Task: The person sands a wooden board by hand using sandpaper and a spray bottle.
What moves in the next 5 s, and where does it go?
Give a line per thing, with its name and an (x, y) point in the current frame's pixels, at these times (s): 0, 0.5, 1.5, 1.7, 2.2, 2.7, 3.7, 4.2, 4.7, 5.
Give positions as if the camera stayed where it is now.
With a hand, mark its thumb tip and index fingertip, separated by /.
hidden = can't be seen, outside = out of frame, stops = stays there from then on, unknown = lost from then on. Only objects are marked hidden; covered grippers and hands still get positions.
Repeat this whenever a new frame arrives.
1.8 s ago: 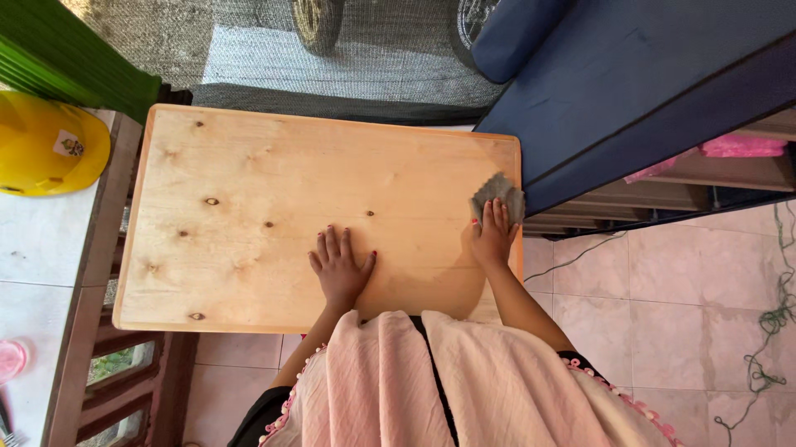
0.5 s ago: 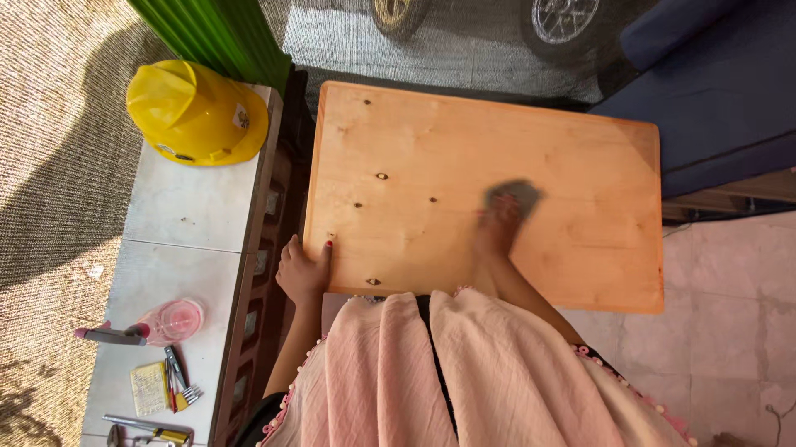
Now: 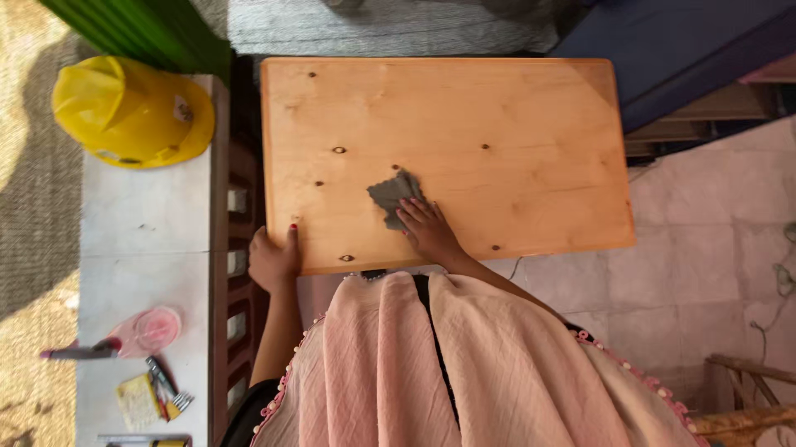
grey cloth with scalloped edges: (396, 199) (534, 220) (415, 226) (368, 251) (355, 237) (406, 192) (344, 213) (406, 72) (456, 129) (364, 199)
left hand: (294, 229)/(261, 229) (287, 218)/(265, 225) (343, 253)/(303, 234) (353, 260)/(313, 232) (358, 266)/(323, 231) (353, 256)/(318, 226) (350, 247)/(321, 242) (356, 236)/(334, 243) (343, 236)/(317, 240) (335, 234)/(312, 243)
right hand: (406, 234)/(401, 212) (514, 245)/(526, 227) (396, 264)/(396, 237) (372, 299)/(360, 273) (360, 285)/(346, 268) (393, 225)/(389, 201) (366, 239)/(345, 228) (384, 113)/(381, 85) (427, 162)/(432, 138) (367, 236)/(358, 215)

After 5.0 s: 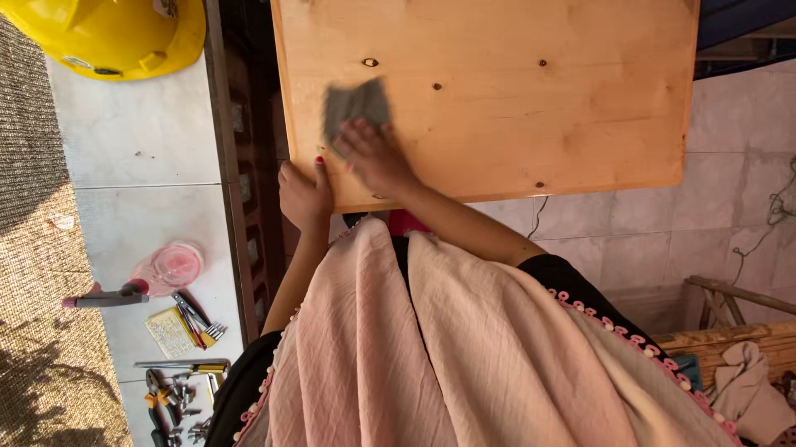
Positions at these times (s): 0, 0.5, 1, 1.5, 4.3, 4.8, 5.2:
grey cloth with scalloped edges: (356, 114) (554, 122) (382, 151) (582, 135) hidden (609, 82) (478, 111)
left hand: (320, 158)/(294, 166) (324, 151)/(293, 156) (299, 150)/(271, 159) (262, 149)/(233, 155) (425, 123)/(395, 87) (423, 118)/(394, 84) (438, 151)/(413, 117)
right hand: (358, 160)/(348, 134) (519, 142)/(537, 124) (390, 196)/(380, 170) (560, 173)/(571, 146) unknown

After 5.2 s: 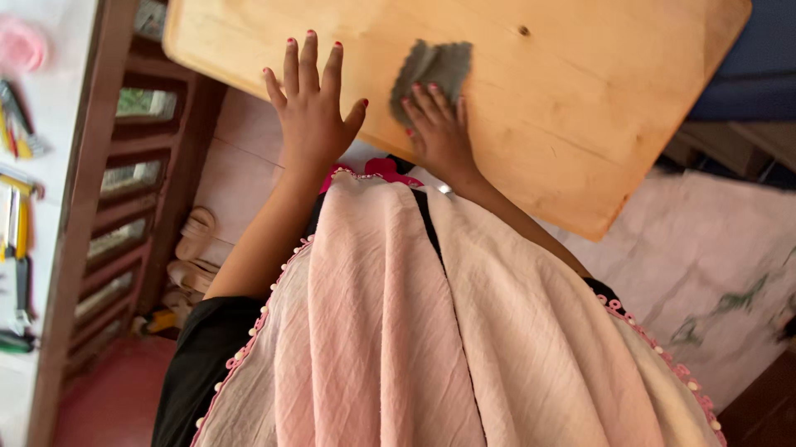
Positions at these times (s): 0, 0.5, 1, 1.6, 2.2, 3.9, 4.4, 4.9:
grey cloth with scalloped edges: (430, 79) (436, 60) (280, 253) (288, 160) (295, 22) hidden hidden (445, 58)
left hand: (362, 103)/(334, 45) (334, 189)/(291, 156) (281, 293)/(215, 278) (267, 226)/(238, 219) (259, 75)/(220, 13) (296, 19)/outside (298, 19)/outside (300, 25)/outside
right hand: (414, 129)/(411, 98) (413, 103)/(409, 72) (276, 227)/(261, 233) (292, 149)/(284, 131) (286, 79)/(272, 27) unknown

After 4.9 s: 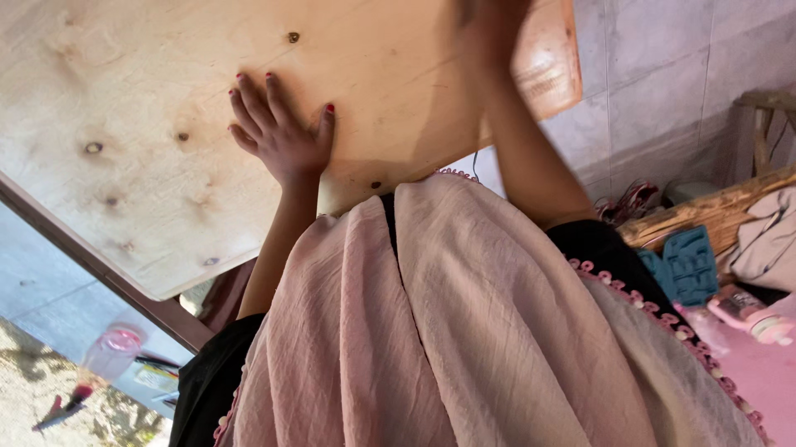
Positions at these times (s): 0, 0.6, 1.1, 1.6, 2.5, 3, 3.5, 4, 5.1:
grey cloth with scalloped edges: (465, 12) (557, 48) (441, 94) (320, 110) outside outside outside (185, 130) (354, 20)
left hand: (329, 107)/(266, 77) (290, 170)/(239, 139) (227, 224)/(164, 215) (229, 222)/(167, 210) (236, 197)/(186, 215) (241, 196)/(191, 210) (245, 212)/(192, 213) (245, 213)/(194, 210) (292, 203)/(206, 179)
right hand: (428, 30)/outside (499, 66)/(531, 36) (431, 128)/(435, 98) (339, 154)/(326, 123) outside outside outside (236, 158)/(198, 148) (345, 73)/(339, 33)

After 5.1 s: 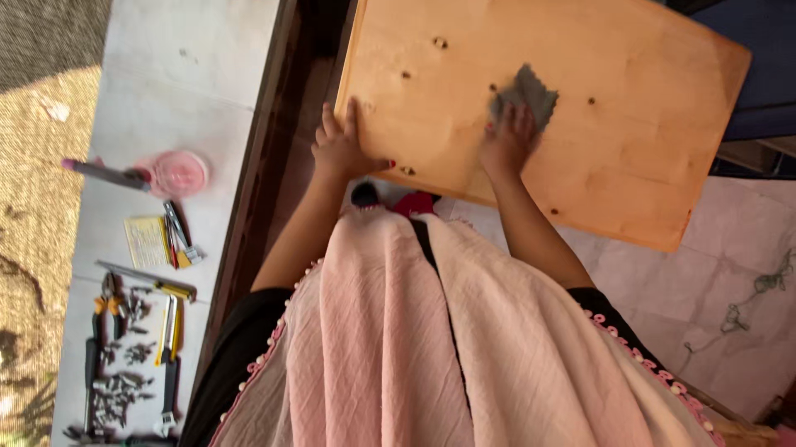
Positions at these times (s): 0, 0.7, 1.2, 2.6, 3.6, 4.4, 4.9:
grey cloth with scalloped edges: (524, 102) (568, 117) (428, 124) (562, 158) (645, 178) (648, 138) (704, 71)
left hand: (390, 166)/(347, 97) (398, 169)/(351, 96) (401, 167)/(350, 102) (409, 147)/(364, 83) (488, 116)/(469, 76) (497, 116)/(486, 77) (507, 118)/(494, 82)
right hand: (487, 123)/(506, 101) (543, 143)/(560, 124) (439, 161)/(425, 136) (529, 156)/(547, 140) (619, 199)/(637, 184) (604, 146)/(629, 128) (654, 73)/(690, 54)

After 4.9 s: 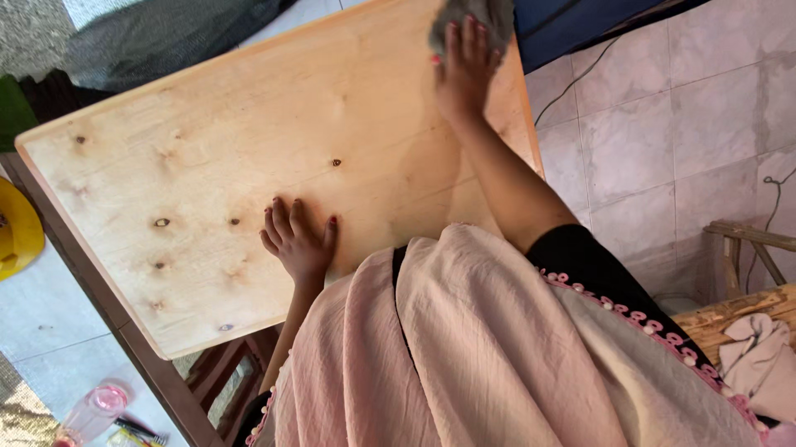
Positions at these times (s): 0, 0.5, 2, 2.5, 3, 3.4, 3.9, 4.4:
grey cloth with scalloped edges: (474, 25) (432, 19) (483, 110) (468, 123) (355, 157) (388, 138) (279, 198) (403, 43)
left hand: (333, 217)/(295, 202) (332, 218)/(293, 202) (352, 212)/(299, 201) (347, 221)/(300, 194) (241, 241)/(200, 230) (217, 232)/(170, 223) (241, 240)/(195, 233) (272, 255)/(227, 249)
right hand: (434, 61)/(446, 24) (429, 46)/(423, 3) (472, 149)/(475, 122) (472, 154)/(464, 131) (354, 199)/(344, 173) (392, 171)/(388, 144) (301, 225)/(280, 206) (371, 68)/(384, 33)

